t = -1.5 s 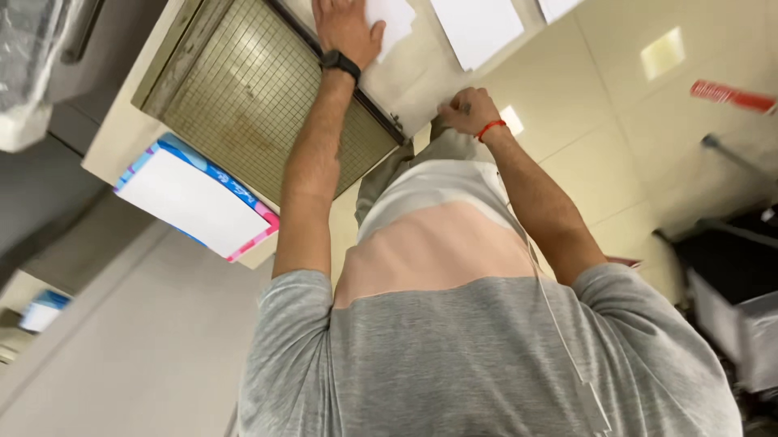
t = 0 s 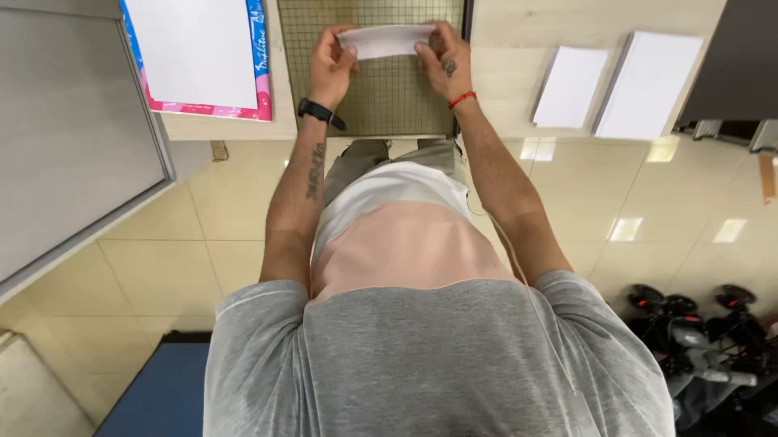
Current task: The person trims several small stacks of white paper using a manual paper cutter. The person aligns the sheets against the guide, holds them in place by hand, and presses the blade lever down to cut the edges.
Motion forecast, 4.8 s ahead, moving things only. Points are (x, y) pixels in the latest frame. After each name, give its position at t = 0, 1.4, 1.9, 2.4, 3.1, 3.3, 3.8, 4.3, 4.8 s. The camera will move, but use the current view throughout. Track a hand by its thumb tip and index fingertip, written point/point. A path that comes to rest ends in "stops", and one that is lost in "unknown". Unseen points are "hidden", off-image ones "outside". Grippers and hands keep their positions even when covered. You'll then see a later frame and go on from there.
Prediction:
thin stack of small white sheets: (387, 41) (495, 99) (518, 118) hidden hidden hidden hidden hidden hidden
thick stack of small white sheets: (569, 87) (569, 87) (548, 111) (533, 128) (557, 117) (542, 104) (531, 108) stops
left hand: (354, 46)/(354, 30) (484, 71)/(490, 56) unknown
right hand: (415, 40)/(419, 31) (504, 119)/(502, 122) (526, 133)/(523, 150) (527, 142)/(516, 142) (551, 137)/(565, 130) (537, 123)/(552, 118) (536, 125)/(537, 126) (531, 133)/(534, 156) (539, 128)/(533, 150)

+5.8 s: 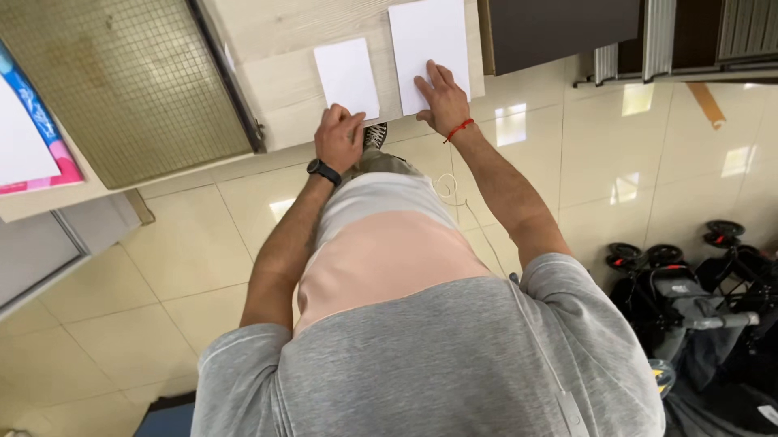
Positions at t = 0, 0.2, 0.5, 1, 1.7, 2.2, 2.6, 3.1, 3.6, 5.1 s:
left hand: (360, 122)/(365, 115) (369, 132)/(376, 125) (389, 126)/(390, 105) (398, 103)/(390, 81) (403, 102)/(391, 80) (398, 103)/(397, 83) (409, 87)/(406, 72) (410, 78)/(399, 72) (401, 77)/(397, 68) (401, 59)/(400, 52)
right hand: (418, 118)/(417, 80) (415, 107)/(415, 70) (424, 72)/(414, 47) (405, 78)/(406, 46) (415, 79)/(416, 51) (417, 75)/(420, 50) (418, 82)/(424, 50) (418, 79)/(423, 50) (417, 79)/(411, 51) (466, 8)/outside

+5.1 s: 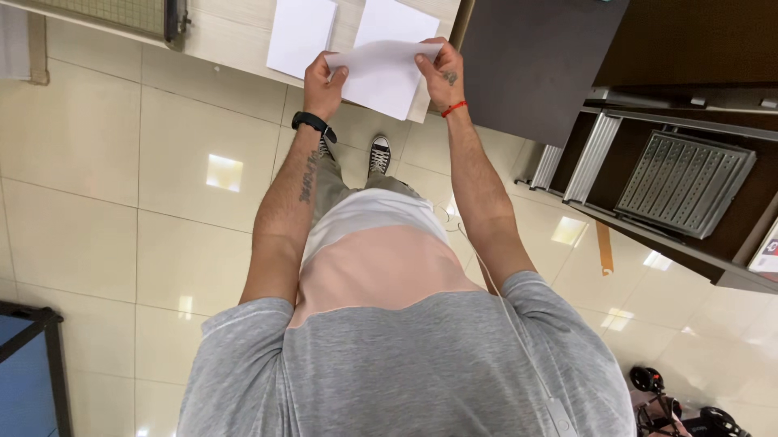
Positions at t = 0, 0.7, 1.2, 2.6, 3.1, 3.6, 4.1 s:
thin bunch of white sheets: (383, 53) (376, 53) (362, 65) outside outside outside outside
left hand: (346, 66)/(347, 58) (334, 58)/(331, 40) (313, 65)/(318, 51) outside outside outside outside
right hand: (414, 52)/(418, 46) (420, 62)/(417, 48) (408, 76)/(396, 70) outside outside unknown

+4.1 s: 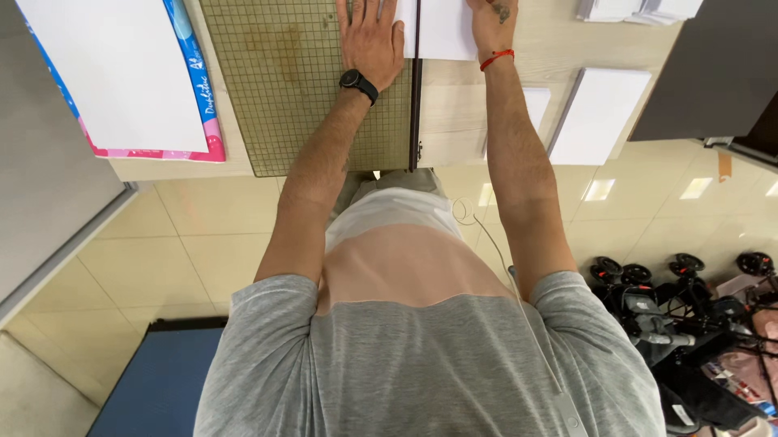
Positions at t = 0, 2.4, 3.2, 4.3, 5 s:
thin bunch of white sheets: (421, 24) (428, 22) (430, 21) outside outside
left hand: (401, 18)/outside (404, 16)/outside (408, 16)/outside outside outside

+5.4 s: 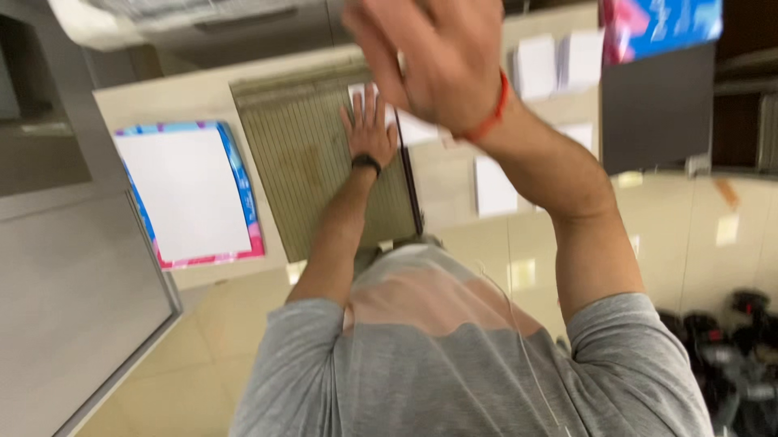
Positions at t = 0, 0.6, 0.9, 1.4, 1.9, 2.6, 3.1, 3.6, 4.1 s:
paper cutter's black blade lever: hidden (432, 181) (431, 177) (429, 166) (423, 167) (441, 159) outside outside outside
thin bunch of white sheets: (391, 117) (403, 115) (406, 115) (387, 109) (388, 110) (389, 103) (386, 104) (397, 102) (405, 95)
left hand: (398, 120)/(382, 85) (402, 120)/(395, 92) (408, 121)/(399, 92) (408, 123)/(401, 91) (404, 121)/(397, 90) (407, 115)/(400, 82) (407, 112)/(400, 78) (414, 105)/(403, 74) (420, 108)/(404, 82)

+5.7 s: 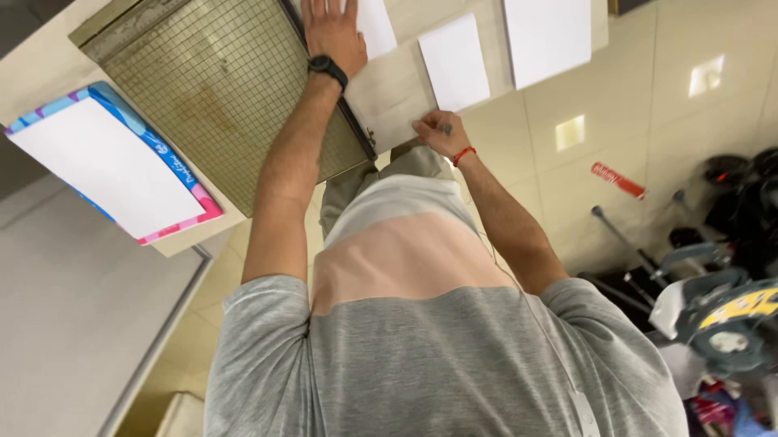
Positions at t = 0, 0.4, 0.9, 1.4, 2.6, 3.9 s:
thin bunch of white sheets: (359, 24) (402, 89) (409, 115) (397, 107) (456, 73) hidden
left hand: (366, 40)/outside (392, 99)/(394, 68) (396, 107)/(398, 80) (381, 85)/(385, 84) (438, 44)/(445, 33) (420, 59)/(420, 42)
right hand: (412, 122)/(419, 132) (413, 128)/(411, 141) (426, 139)/(423, 139) (419, 129)/(417, 121) (468, 97)/(470, 115) (469, 67)/(471, 54)

